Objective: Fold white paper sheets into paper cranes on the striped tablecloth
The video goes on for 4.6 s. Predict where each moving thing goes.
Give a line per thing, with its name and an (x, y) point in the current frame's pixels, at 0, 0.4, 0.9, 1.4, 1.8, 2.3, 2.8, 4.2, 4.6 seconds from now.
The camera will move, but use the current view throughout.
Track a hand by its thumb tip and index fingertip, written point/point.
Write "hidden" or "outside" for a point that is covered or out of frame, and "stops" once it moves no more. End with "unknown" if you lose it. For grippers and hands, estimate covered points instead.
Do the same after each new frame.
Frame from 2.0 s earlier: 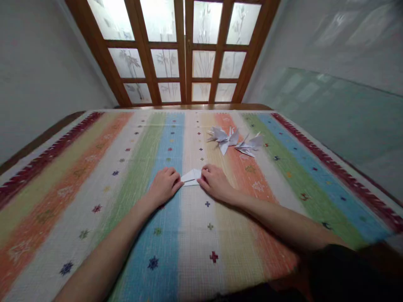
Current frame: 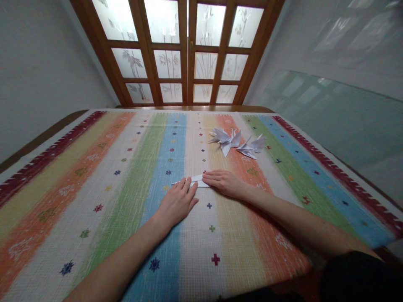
white folded paper crane: (196, 180) (206, 179) (203, 161) (194, 157) (193, 156) (192, 156) (189, 153) (186, 159) (185, 162)
left hand: (196, 199)/(196, 184) (198, 189)/(197, 188) (194, 167)/(199, 164) (192, 161)/(191, 161) (191, 161)/(185, 159) (191, 161)/(189, 164) (190, 162)/(191, 162) (191, 160)/(190, 163) (185, 158)/(183, 161)
right hand: (210, 184)/(200, 183) (217, 176)/(209, 175) (224, 159)/(226, 155) (192, 161)/(194, 160) (194, 162)/(201, 157) (195, 161)/(200, 158) (195, 163)/(190, 161) (192, 160)/(195, 159) (186, 170)/(190, 162)

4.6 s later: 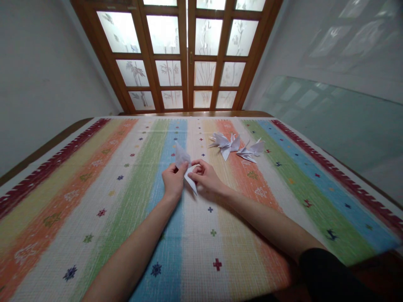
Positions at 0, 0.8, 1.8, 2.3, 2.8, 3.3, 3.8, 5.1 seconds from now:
white folded paper crane: (186, 166) (192, 168) (192, 170) (187, 162) (189, 169) (193, 162) (192, 162) (194, 169)
left hand: (187, 163)/(185, 165) (187, 174)/(186, 165) (191, 168)/(184, 167) (195, 168)/(190, 168) (189, 166)/(181, 156) (195, 172)/(190, 170) stops
right hand: (187, 175)/(191, 166) (198, 170)/(194, 166) (193, 169)/(198, 164) (191, 172)/(188, 168) (195, 173)/(189, 171) (194, 169)/(198, 169) (193, 169)/(200, 169) (195, 173)/(198, 173)

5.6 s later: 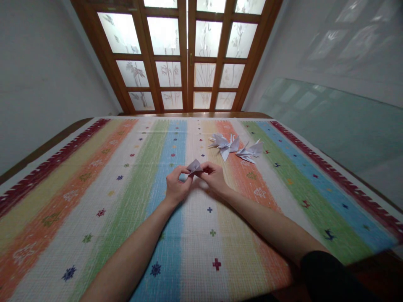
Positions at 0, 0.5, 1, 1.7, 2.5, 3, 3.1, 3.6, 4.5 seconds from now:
white folded paper crane: (194, 167) (193, 165) (191, 171) (191, 177) (193, 166) (193, 163) (193, 163) (187, 164) (194, 181)
left hand: (192, 174)/(189, 176) (191, 170)/(184, 169) (194, 170)/(191, 178) (193, 179)/(188, 185) (182, 165)/(180, 171) (175, 161)/(176, 166) (174, 161)/(176, 165) (173, 162)/(166, 160) (196, 177)/(193, 182)
right hand: (194, 173)/(199, 172) (196, 171)/(200, 174) (194, 181)/(197, 177) (195, 173)/(199, 179) (205, 157)/(205, 164) (209, 156)/(208, 159) (209, 156)/(207, 158) (201, 163)/(199, 167) (196, 173)/(189, 170)

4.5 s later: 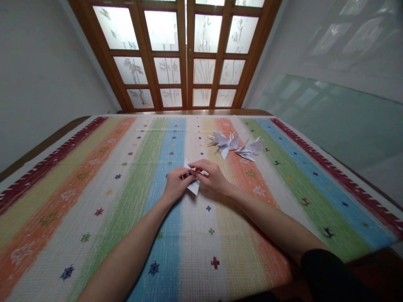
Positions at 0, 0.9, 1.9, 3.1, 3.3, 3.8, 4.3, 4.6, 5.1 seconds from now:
white folded paper crane: (193, 180) (193, 177) (194, 180) (187, 166) (187, 164) (186, 163) (220, 145) stops
left hand: (195, 175)/(192, 180) (193, 171)/(195, 172) (198, 179)/(191, 161) (170, 159)/(170, 165) (165, 159)/(168, 164) (163, 161)/(167, 163) (162, 158)/(166, 162) (154, 158)/(160, 161) (167, 180)/(155, 144)
right hand: (194, 172)/(187, 168) (199, 171)/(195, 175) (194, 171)/(194, 171) (196, 166)/(199, 171) (202, 158)/(202, 166) (204, 160)/(205, 169) (231, 143)/(230, 149) (241, 143)/(242, 147) (243, 163)/(242, 139)

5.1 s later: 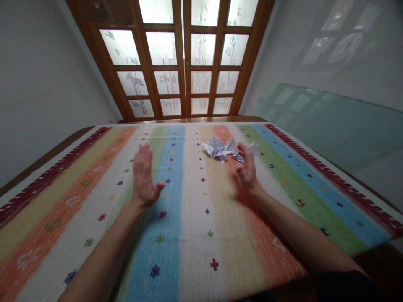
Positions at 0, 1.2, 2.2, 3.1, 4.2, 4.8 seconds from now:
white folded paper crane: (218, 151) (218, 151) (217, 150) (190, 168) (189, 169) (191, 173)
left hand: (167, 184)/(156, 151) (176, 196)/(172, 204) (179, 199)/(169, 210) (193, 174)/(182, 160) (189, 175)/(185, 173) (193, 179)/(183, 169)
right hand: (238, 166)/(237, 144) (217, 186)/(220, 193) (222, 153)/(225, 149) (206, 166)/(208, 164) (191, 176)/(196, 173) (192, 178)/(197, 171)

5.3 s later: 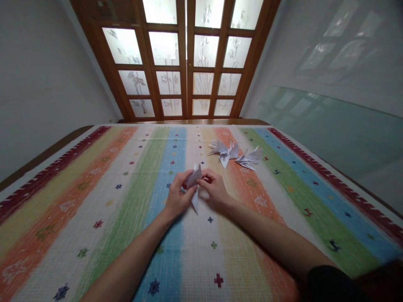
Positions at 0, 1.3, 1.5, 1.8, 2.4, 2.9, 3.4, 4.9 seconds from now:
left hand: (195, 186)/(193, 172) (192, 179)/(187, 167) (193, 180)/(192, 170) (197, 184)/(191, 177) (191, 179)/(190, 177) (195, 187)/(184, 182) (197, 189)/(194, 184) (189, 179)/(186, 178)
right hand: (196, 181)/(198, 181) (199, 176)/(198, 176) (199, 175)/(199, 178) (193, 184)/(197, 185) (196, 180)/(203, 182) (198, 178)/(204, 180) (197, 180)/(203, 182) (196, 178)/(201, 174)

